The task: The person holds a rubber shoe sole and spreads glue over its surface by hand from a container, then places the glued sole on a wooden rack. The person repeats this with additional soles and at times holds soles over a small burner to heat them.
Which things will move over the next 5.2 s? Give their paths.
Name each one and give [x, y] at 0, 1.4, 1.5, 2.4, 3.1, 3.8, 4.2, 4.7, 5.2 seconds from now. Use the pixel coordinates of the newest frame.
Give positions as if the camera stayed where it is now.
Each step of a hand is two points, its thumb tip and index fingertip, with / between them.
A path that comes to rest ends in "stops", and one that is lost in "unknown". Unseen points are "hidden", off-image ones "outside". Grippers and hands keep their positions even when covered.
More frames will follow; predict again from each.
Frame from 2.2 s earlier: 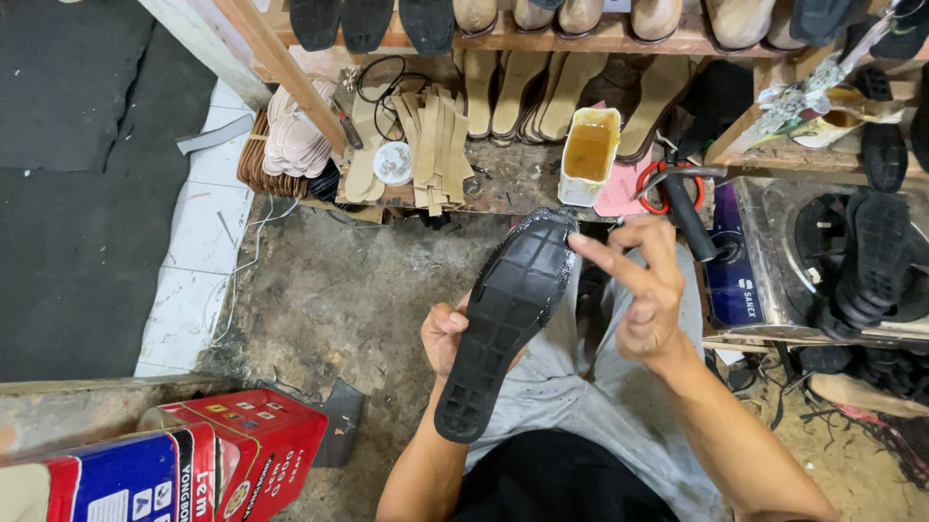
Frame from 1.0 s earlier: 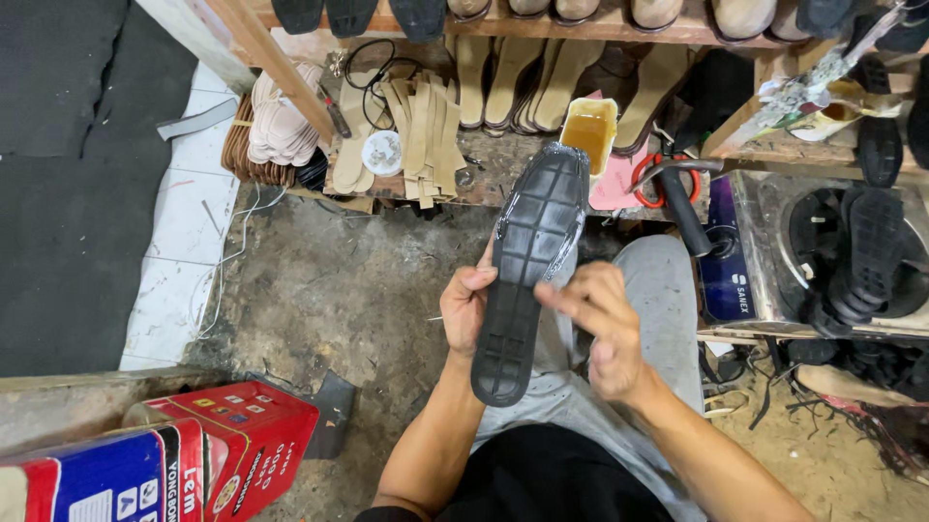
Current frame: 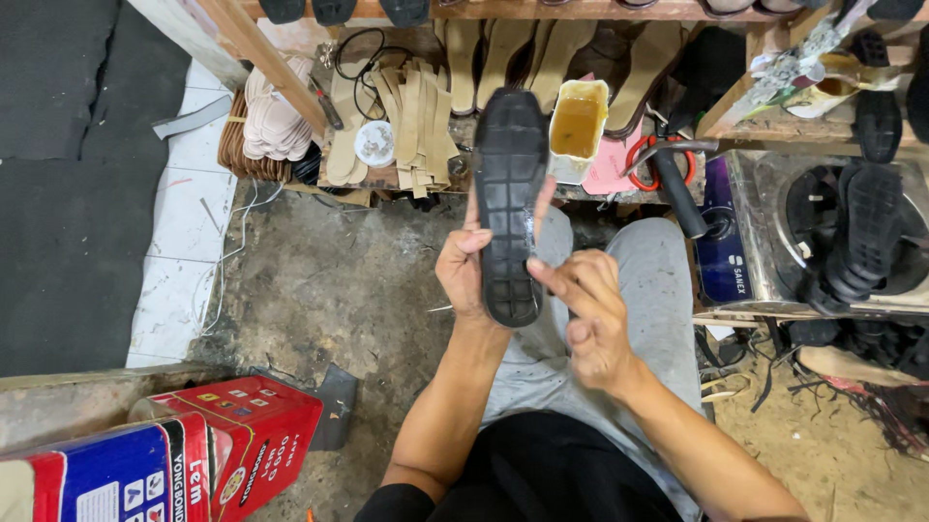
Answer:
black rubber shoe sole: [511, 206] [448, 300] [455, 299] [482, 303] [468, 289] [481, 252] [501, 228] [565, 217] [739, 251]
left hand: [479, 241]/[492, 156] [405, 251]/[468, 215] [411, 253]/[477, 212] [425, 262]/[504, 211] [439, 279]/[477, 235] [428, 276]/[490, 196] [444, 250]/[500, 175] [492, 236]/[555, 170] [633, 270]/[669, 205]
right hand: [577, 327]/[536, 265] [573, 165]/[575, 171] [603, 208]/[560, 189] [554, 288]/[539, 217] [550, 162]/[571, 147] [586, 317]/[518, 278] [573, 312]/[525, 254] [643, 293]/[590, 229] [712, 316]/[749, 240]

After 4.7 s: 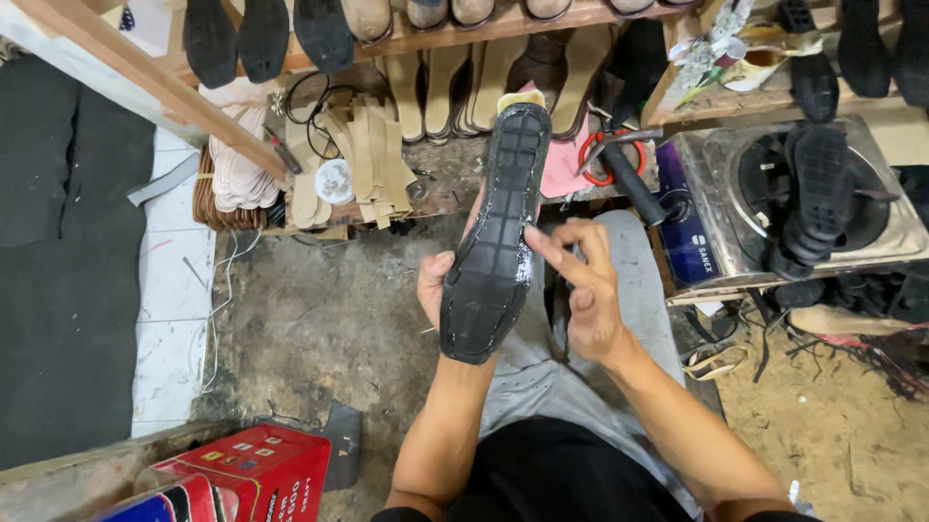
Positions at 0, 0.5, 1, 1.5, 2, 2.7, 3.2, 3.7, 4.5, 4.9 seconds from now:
black rubber shoe sole: [496, 235] [659, 245] outside outside outside outside outside hidden hidden hidden
black rubber shoe sole: [816, 194] [816, 194] [816, 194] [816, 194] [816, 194] [770, 195] [420, 337] [408, 347] [456, 221] [454, 216]
left hand: [440, 260]/[493, 186] [581, 272]/[611, 201] [614, 314]/[627, 279] unknown
right hand: [587, 296]/[534, 238] [661, 306]/[693, 224] outside outside outside [804, 241]/[920, 176] [569, 191]/[580, 146] [520, 165]/[549, 160] [547, 372]/[491, 305] [515, 358]/[489, 287]

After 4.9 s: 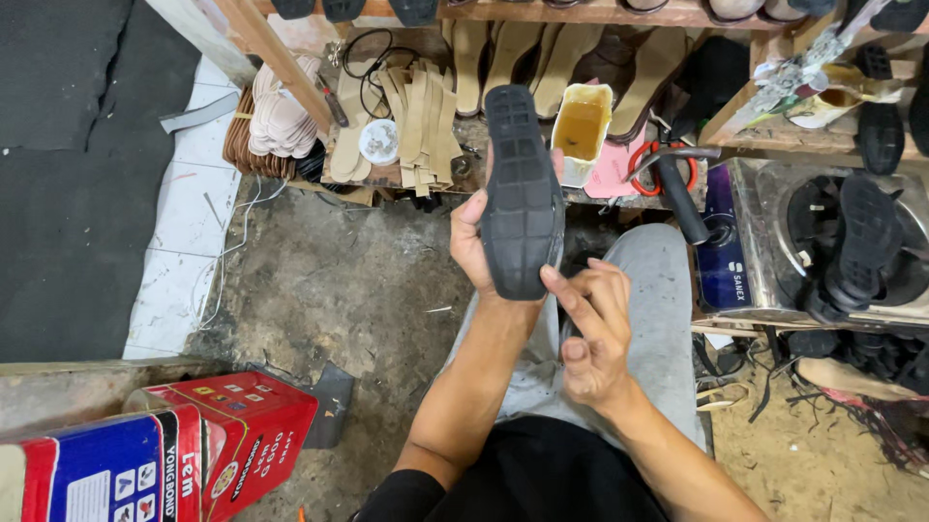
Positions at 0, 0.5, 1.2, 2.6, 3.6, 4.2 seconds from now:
black rubber shoe sole: [520, 194] [446, 187] [473, 272] [500, 296] [509, 260] [522, 248]
left hand: [475, 197]/[500, 135] [454, 219]/[393, 157] [429, 281]/[484, 221] [448, 298]/[510, 254] [465, 271]/[507, 216] [479, 254]/[525, 204]
right hand: [569, 342]/[547, 270] [545, 342]/[538, 279] [562, 153]/[581, 121] [627, 269]/[578, 215] [626, 252]/[559, 210] [596, 322]/[546, 268]

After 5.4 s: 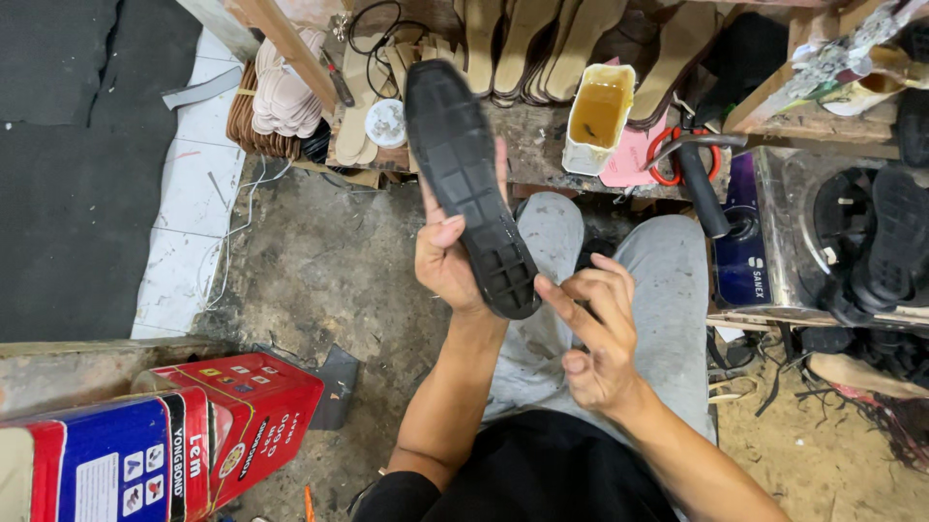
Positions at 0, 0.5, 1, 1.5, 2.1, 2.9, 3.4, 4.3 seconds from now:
black rubber shoe sole: [467, 188] [382, 220] [519, 218] [476, 245] [493, 285] [494, 295] [483, 275] [522, 253]
left hand: [452, 229]/[430, 130] [446, 320]/[364, 253] [439, 221]/[430, 203] [453, 207]/[470, 162] [445, 233]/[511, 194] [440, 248]/[517, 206] [445, 257]/[491, 215] [457, 264]/[529, 187]
right hand: [567, 358]/[543, 283] [598, 307]/[559, 263] [525, 209]/[589, 133] [578, 133]/[598, 104] [663, 235]/[577, 194] [601, 274]/[570, 205] [576, 138]/[593, 114] [628, 279]/[575, 219]

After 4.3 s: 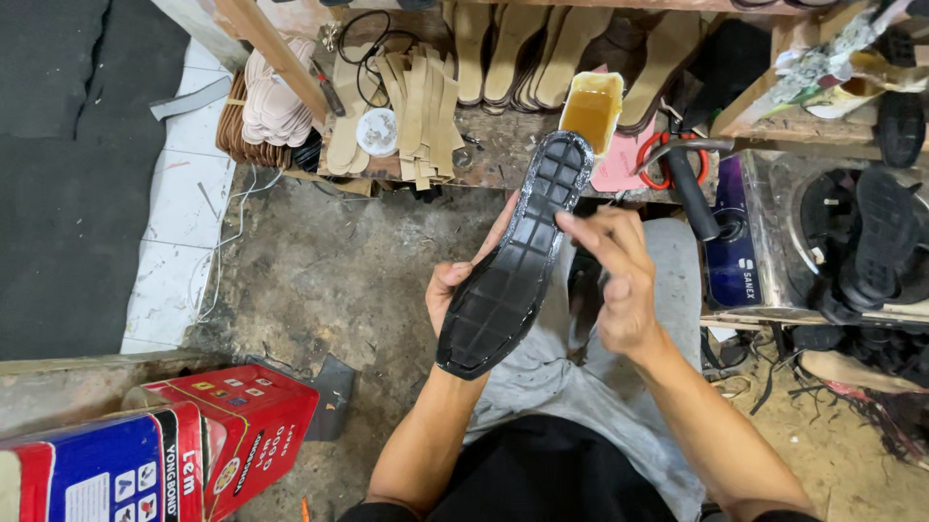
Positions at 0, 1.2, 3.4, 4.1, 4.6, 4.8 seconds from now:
black rubber shoe sole: [515, 261] [594, 247] outside stops
black rubber shoe sole: [880, 238] [880, 238] [880, 238] [927, 254] [495, 275] [463, 295]
left hand: [451, 274]/[521, 196] [541, 247]/[583, 176] [485, 314]/[493, 304] [587, 318]/[610, 297] [479, 265]/[519, 237] [428, 272]/[468, 255]
right hand: [620, 286]/[567, 227] [656, 293]/[675, 214] outside [885, 276]/outside [658, 207]/[677, 155] [590, 166]/[613, 122]

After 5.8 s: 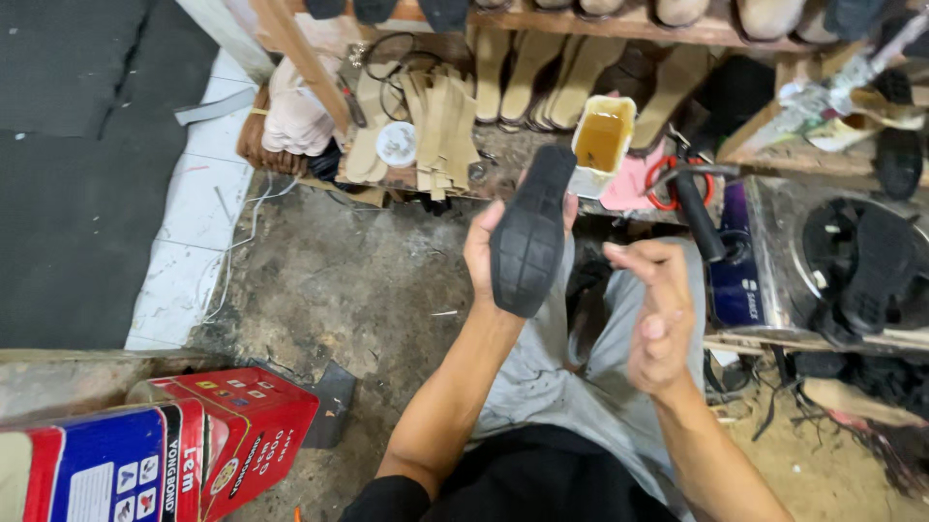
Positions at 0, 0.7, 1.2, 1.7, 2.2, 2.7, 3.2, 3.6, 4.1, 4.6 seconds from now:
black rubber shoe sole: [531, 232] [536, 212] [462, 237] [480, 321] [506, 320] [501, 299] [488, 287] [521, 260] [554, 247] [561, 233]
left hand: [492, 204]/[539, 172] [493, 198]/[546, 155] [451, 263]/[439, 194] [462, 298]/[511, 246] [472, 299]/[520, 264] [473, 272]/[521, 262] [462, 269]/[502, 230] [483, 274]/[517, 205] [508, 269]/[547, 193] [516, 258]/[553, 188]
right hand: [654, 316]/[612, 250] [588, 378]/[569, 295] [590, 290]/[620, 209] [584, 164]/[601, 144] [683, 264]/[583, 227] [597, 340]/[546, 278] [579, 169]/[595, 149] [643, 239]/[591, 211] [636, 317]/[589, 254] [616, 349]/[574, 288]

